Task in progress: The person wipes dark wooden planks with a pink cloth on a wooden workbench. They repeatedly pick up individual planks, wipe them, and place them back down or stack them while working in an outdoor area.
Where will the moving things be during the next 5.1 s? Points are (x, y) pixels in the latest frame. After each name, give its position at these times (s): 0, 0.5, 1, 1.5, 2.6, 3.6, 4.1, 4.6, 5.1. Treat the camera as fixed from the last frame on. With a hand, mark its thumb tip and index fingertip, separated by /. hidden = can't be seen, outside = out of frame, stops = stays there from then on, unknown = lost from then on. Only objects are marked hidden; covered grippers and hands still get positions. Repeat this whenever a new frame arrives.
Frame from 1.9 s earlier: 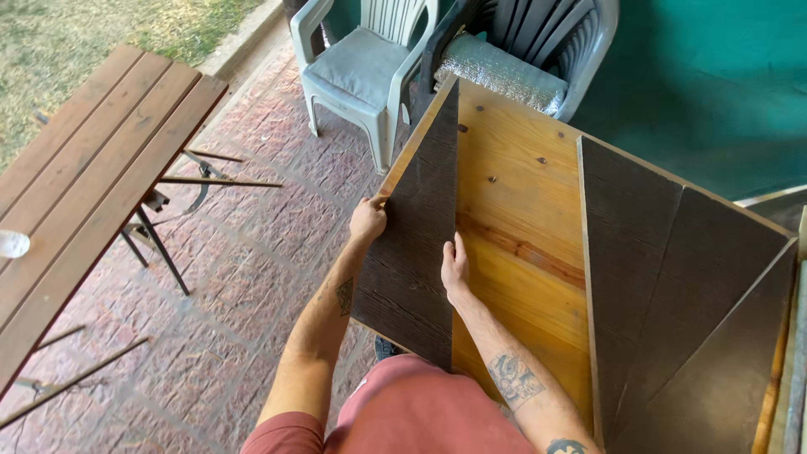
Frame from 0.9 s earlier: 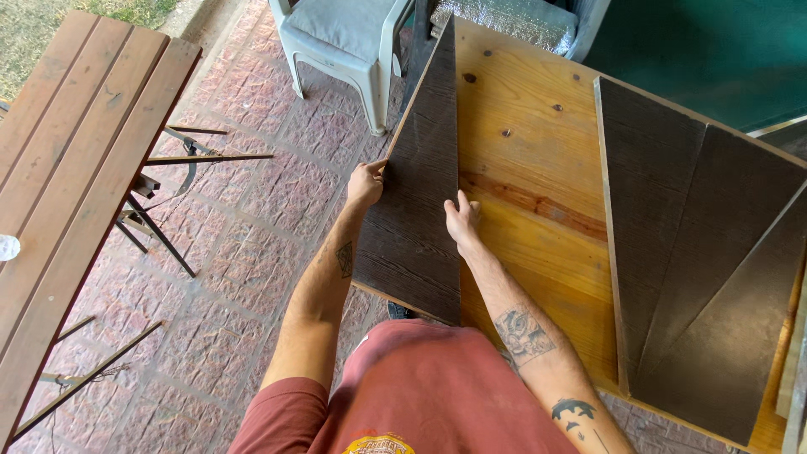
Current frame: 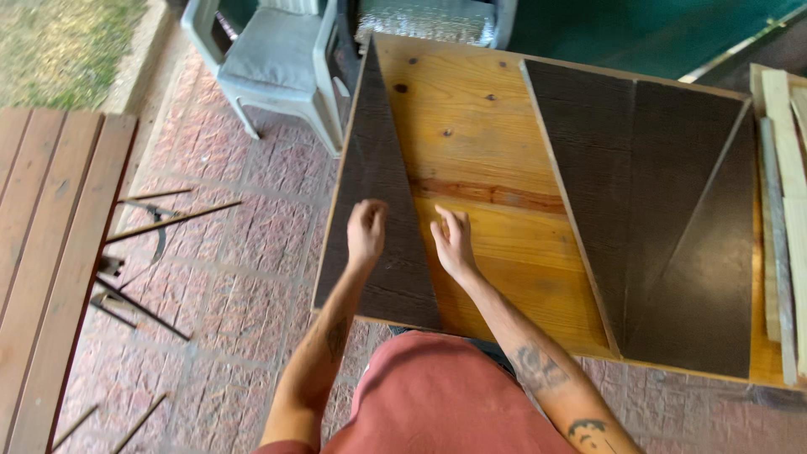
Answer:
dark triangular wooden plank: (593, 166) (593, 166) (593, 166) (592, 163) (590, 165) (615, 96) (471, 142) (381, 220) (377, 169)
left hand: (381, 210)/(384, 204) (499, 303)/(503, 307) (556, 197)/(555, 189) (570, 180)/(545, 172) (573, 171)/(542, 165) (578, 105)/(563, 91) (444, 173)/(429, 150) (344, 226)/(339, 211) (340, 176)/(337, 159)
right hand: (435, 226)/(438, 208) (533, 301)/(527, 293) (629, 195)/(641, 180) (611, 174)/(616, 165) (614, 175)/(624, 173) (653, 115)/(637, 119) (503, 170)/(501, 160) (417, 220)/(418, 214) (409, 171)/(423, 166)

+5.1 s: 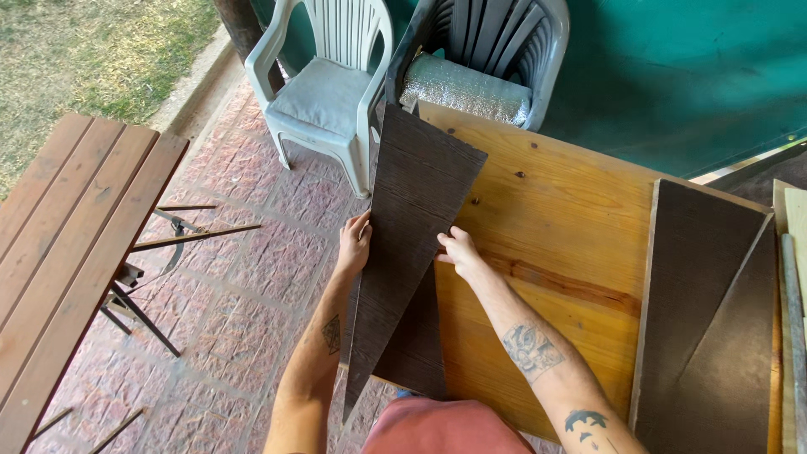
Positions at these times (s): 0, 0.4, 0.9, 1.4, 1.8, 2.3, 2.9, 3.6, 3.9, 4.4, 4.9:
dark triangular wooden plank: (406, 224) (410, 211) stops
dark triangular wooden plank: (690, 277) (690, 277) (690, 277) (690, 277) (690, 277) (690, 277) (690, 277) (690, 277) (675, 272) (640, 271) (620, 267)
left hand: (370, 225)/(370, 209) (372, 211)/(375, 194) (373, 210)/(376, 194) (393, 231)/(390, 212) (447, 314)/(455, 313) (517, 372)/(525, 374) (562, 385)/(570, 383) (629, 345)/(619, 323) (655, 340)/(628, 310) (620, 328)/(588, 302) (604, 295)/(578, 280)
right hand: (437, 231)/(450, 227) (437, 217)/(452, 214) (438, 217)/(453, 213) (457, 231)/(464, 221) (496, 306)/(493, 297) (549, 389)/(542, 382) (625, 397)/(612, 387) (671, 346)/(695, 330) (648, 344)/(680, 322) (606, 354)/(634, 323) (659, 295)/(672, 301)

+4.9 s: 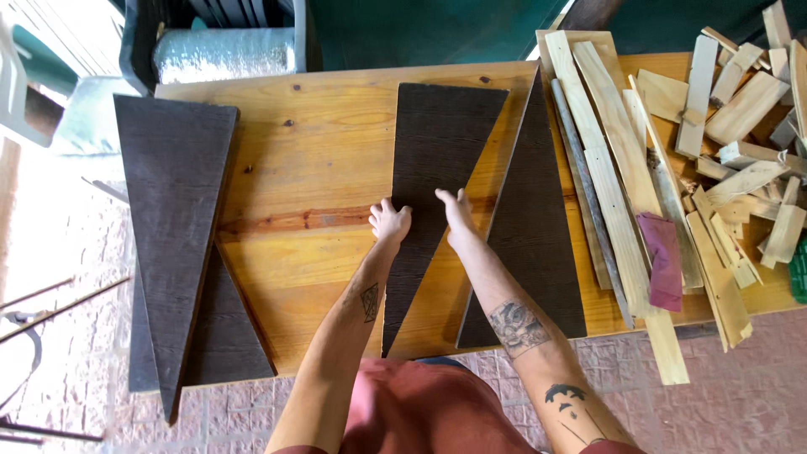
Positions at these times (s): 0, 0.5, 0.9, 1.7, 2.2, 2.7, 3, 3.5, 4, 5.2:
dark triangular wooden plank: (431, 174) (415, 179) (408, 157) (251, 283) (167, 210) (168, 194) (170, 194) (160, 200) stops
left hand: (410, 208)/(391, 204) (385, 184)/(378, 182) (363, 179)/(359, 168) (179, 347)/(173, 328) (85, 262)/(81, 248) (104, 237)/(102, 227) (106, 233)/(104, 221) (110, 240)/(106, 226) (212, 272)/(215, 263) (502, 273)/(490, 251)
right hand: (435, 189)/(463, 188) (442, 184)/(447, 186) (436, 179)/(436, 175) (281, 299)/(289, 289) (189, 210)/(213, 202) (177, 182)/(202, 196) (182, 180)/(212, 188) (167, 188)/(196, 196) (261, 248)/(267, 260) (565, 264)/(584, 252)

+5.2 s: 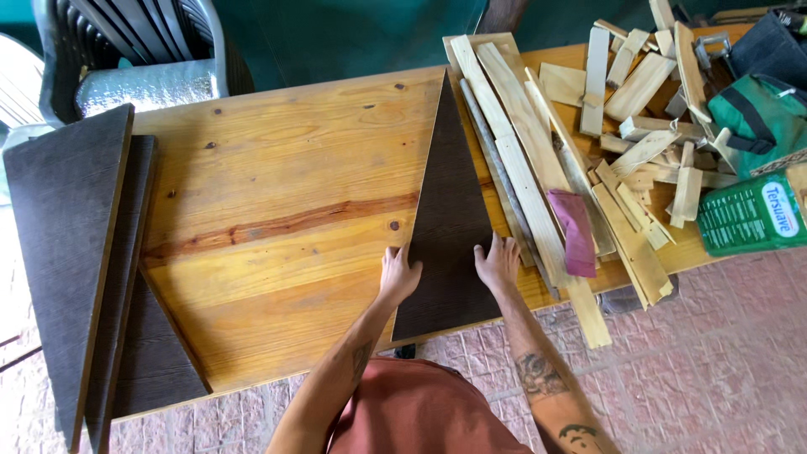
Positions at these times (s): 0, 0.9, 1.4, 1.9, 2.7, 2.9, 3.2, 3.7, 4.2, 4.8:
dark triangular wooden plank: (449, 242) (444, 245) (398, 260) (269, 303) (90, 342) (86, 339) (94, 333) (94, 336) (112, 332) (105, 330)
left hand: (420, 265)/(409, 245) (415, 228)/(400, 225) (356, 257)/(342, 250) (198, 325)/(192, 316) (4, 352)/(12, 341) (1, 353)/(9, 341) outside/(4, 336) stops
right hand: (477, 248)/(495, 234) (482, 225)/(485, 234) (433, 231)/(440, 231) (302, 280)/(319, 265) (80, 331)/(120, 305) (67, 332)/(110, 305) (86, 323)/(125, 297) (60, 331)/(106, 303) (97, 323)/(135, 299) (54, 336)/(108, 306)

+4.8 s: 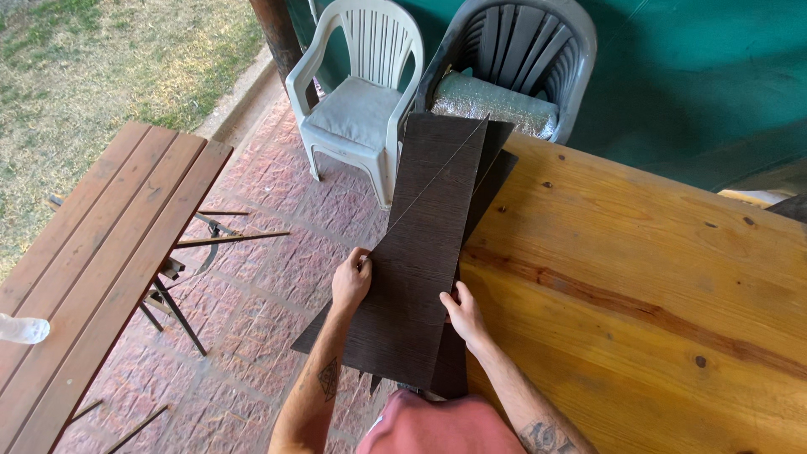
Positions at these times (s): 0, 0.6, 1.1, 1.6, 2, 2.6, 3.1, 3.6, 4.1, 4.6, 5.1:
left hand: (369, 262)/(371, 254) (412, 289)/(405, 261) (425, 335)/(420, 302) (447, 330)/(441, 299) (515, 368)/(518, 337) (636, 407)/(645, 408) (666, 429)/(673, 430) (670, 416)/(675, 416) (665, 412)/(667, 407) (649, 412)/(653, 407) (653, 399)/(657, 395)
right hand: (433, 290)/(453, 281) (436, 293)/(452, 285) (439, 291)/(448, 281) (445, 298)/(445, 296) (506, 345)/(499, 346) (689, 438)/(671, 428) outside outside outside outside outside/(780, 430)

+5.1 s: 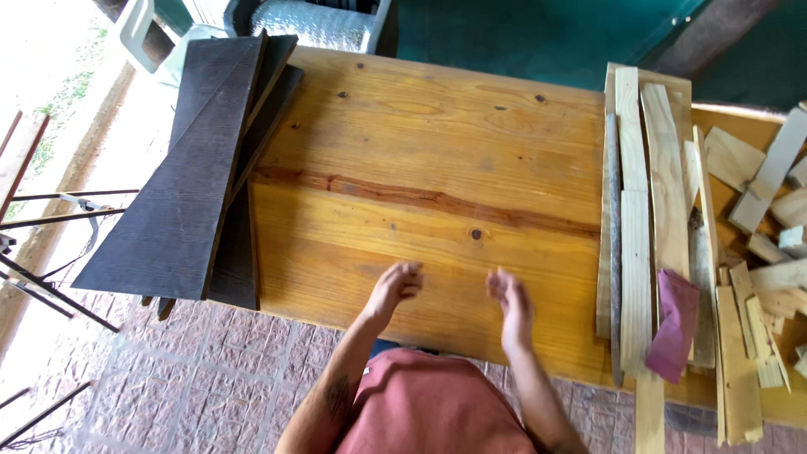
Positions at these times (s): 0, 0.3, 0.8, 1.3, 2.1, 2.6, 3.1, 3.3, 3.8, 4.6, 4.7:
pink cloth: (673, 324) (673, 324) (673, 324) (673, 324) (693, 311) (516, 292) (340, 283) (276, 270) (123, 215) (113, 257) (126, 253)
left hand: (409, 268)/(419, 266) (391, 196)/(422, 189) (437, 200)/(432, 172) (416, 251)/(421, 242) (386, 304)/(397, 306) (390, 305)/(399, 305) (285, 295)/(294, 284) (227, 283)/(232, 268) (96, 252)/(97, 238) (58, 236)/(96, 246) (61, 236)/(97, 246)
right hand: (515, 281)/(500, 270) (558, 225)/(527, 201) (482, 206)/(489, 190) (486, 252)/(482, 245) (690, 324)/(692, 330) (535, 291)/(533, 287) (353, 267)/(337, 262) (286, 255)/(290, 245) (158, 235)/(146, 211) (127, 275)/(94, 270) (142, 272)/(112, 268)

